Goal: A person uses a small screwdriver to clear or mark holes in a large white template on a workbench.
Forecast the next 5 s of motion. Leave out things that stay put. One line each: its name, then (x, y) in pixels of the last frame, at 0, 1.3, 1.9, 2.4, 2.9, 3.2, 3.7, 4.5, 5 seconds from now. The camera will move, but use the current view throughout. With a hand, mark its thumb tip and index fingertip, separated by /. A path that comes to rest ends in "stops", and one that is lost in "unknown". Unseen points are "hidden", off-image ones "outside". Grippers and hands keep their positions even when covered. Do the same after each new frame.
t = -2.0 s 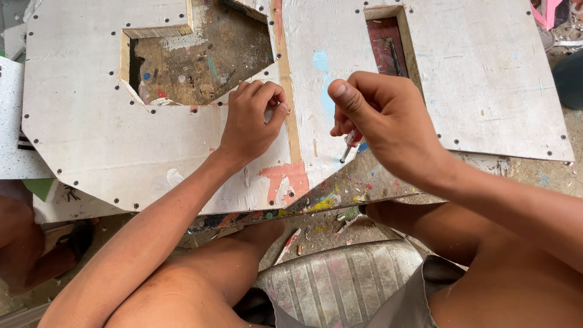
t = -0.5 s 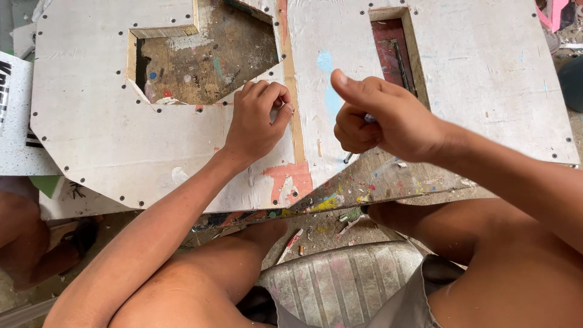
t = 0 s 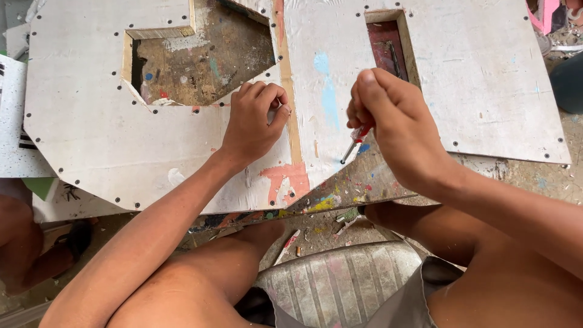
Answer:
left hand: (281, 105)/(282, 110) (295, 123)/(303, 109) (347, 146)/(356, 142) (370, 156)/(344, 142) (368, 158)/(354, 140) (369, 157)/(371, 135) (361, 156)/(362, 135) (359, 156)/(367, 145) (357, 146)/(346, 134)
right hand: (355, 80)/(366, 116) (374, 153)/(367, 155) (363, 167)/(352, 139) (378, 143)/(394, 143) (354, 151)/(349, 129) (363, 142)/(393, 140) (392, 154)/(368, 157) (381, 209)/(369, 165) (365, 141)/(377, 140)

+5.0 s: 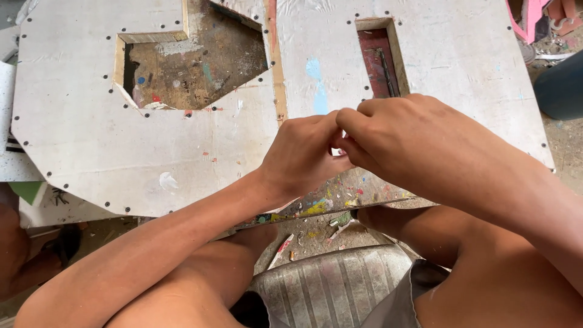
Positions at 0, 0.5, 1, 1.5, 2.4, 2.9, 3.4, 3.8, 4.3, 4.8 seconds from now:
small red-handled screwdriver: (345, 138) (354, 139) (342, 145) (346, 139) (354, 129) (349, 144) (360, 142) (348, 152) (340, 148) (347, 139)
left hand: (350, 150)/(339, 138) (343, 151)/(355, 147) (363, 165)/(350, 142) (351, 164)/(346, 149) (348, 156)/(359, 143) (357, 160)/(352, 143) (350, 163)/(339, 149) (352, 165)/(352, 150) (352, 159)/(343, 149) (349, 157)/(332, 148)
right hand: (356, 144)/(368, 144) (373, 194)/(348, 166) (348, 143)/(375, 146) (378, 154)/(345, 156) (373, 190)/(366, 163) (370, 205)/(372, 152) (348, 159)/(358, 130) (367, 213)/(356, 159) (374, 190)/(362, 154) (359, 147)/(375, 144)

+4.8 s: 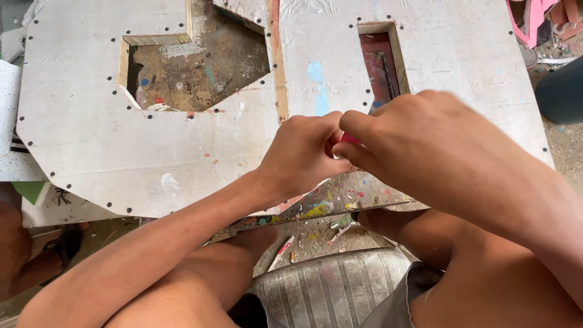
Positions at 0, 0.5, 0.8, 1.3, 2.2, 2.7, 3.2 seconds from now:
left hand: (349, 159)/(332, 150) (341, 160)/(337, 150) (352, 161)/(358, 150) (364, 160)/(351, 144) (362, 168)/(333, 155) (359, 179)/(339, 151) (361, 179)/(348, 153)
right hand: (359, 149)/(375, 147) (330, 166)/(364, 132) (373, 163)/(348, 149) (374, 148)/(368, 146) (336, 155)/(364, 137) (347, 156)/(364, 143) (364, 148)/(354, 145)

